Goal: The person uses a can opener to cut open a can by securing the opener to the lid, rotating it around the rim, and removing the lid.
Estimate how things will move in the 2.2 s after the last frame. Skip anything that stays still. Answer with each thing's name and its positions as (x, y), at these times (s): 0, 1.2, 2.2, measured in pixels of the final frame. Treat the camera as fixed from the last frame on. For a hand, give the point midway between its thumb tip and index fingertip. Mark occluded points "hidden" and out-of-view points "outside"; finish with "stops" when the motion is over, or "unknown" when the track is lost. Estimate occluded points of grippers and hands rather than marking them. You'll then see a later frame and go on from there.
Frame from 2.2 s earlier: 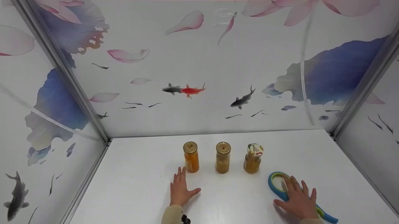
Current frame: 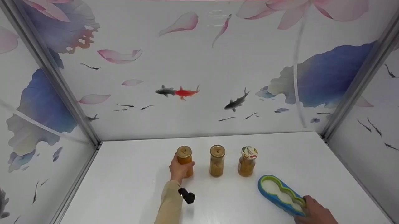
glass jar of orange contents: (186, 164) (191, 176) (203, 182)
gold metal jar lid: (184, 152) (189, 163) (202, 168)
blue and green jar opener: (283, 196) (273, 188) (251, 178)
left hand: (191, 158) (196, 169) (210, 173)
right hand: (300, 209) (288, 198) (268, 185)

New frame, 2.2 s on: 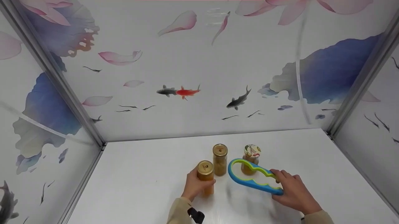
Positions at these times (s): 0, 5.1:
gold metal jar lid: (205, 167) (239, 173)
blue and green jar opener: (254, 177) (234, 175)
right hand: (272, 183) (252, 172)

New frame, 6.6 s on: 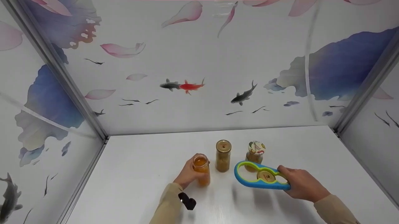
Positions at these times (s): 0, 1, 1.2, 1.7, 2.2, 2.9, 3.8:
glass jar of orange contents: (202, 172) (193, 162) (193, 161) hidden hidden (190, 158) (190, 158)
gold metal jar lid: (266, 176) (264, 183) (263, 183) (262, 186) (263, 187) (261, 188) (259, 189)
blue and green jar opener: (262, 176) (259, 183) (258, 183) (257, 186) (259, 187) (257, 187) (254, 188)
left hand: (211, 166) (201, 157) (200, 155) unknown
right hand: (282, 182) (278, 190) (278, 190) (276, 193) (278, 195) (276, 196) (273, 197)

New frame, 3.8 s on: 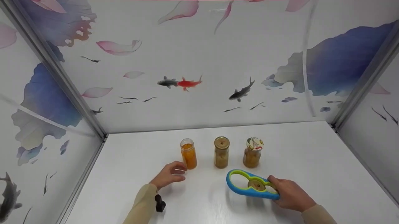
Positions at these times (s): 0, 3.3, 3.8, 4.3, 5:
gold metal jar lid: (257, 185) (234, 189) hidden hidden (222, 192)
blue and green jar opener: (252, 184) (229, 190) (227, 188) (232, 182) (237, 181)
right hand: (271, 192) (250, 192) (246, 189) (250, 187) (256, 186)

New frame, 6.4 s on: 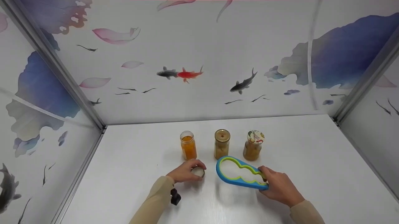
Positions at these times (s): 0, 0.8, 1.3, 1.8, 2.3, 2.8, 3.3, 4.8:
gold metal jar lid: (198, 172) (187, 171) stops
blue and green jar opener: (241, 173) (241, 176) (241, 176) (242, 177) (244, 174) (247, 171) (248, 171) (252, 169)
left hand: (208, 173) (196, 173) (196, 174) (198, 173) (202, 171) (208, 171) (215, 159) (226, 148)
right hand: (259, 180) (259, 183) (259, 184) (261, 181) (265, 176) (272, 172) (272, 173) (275, 174)

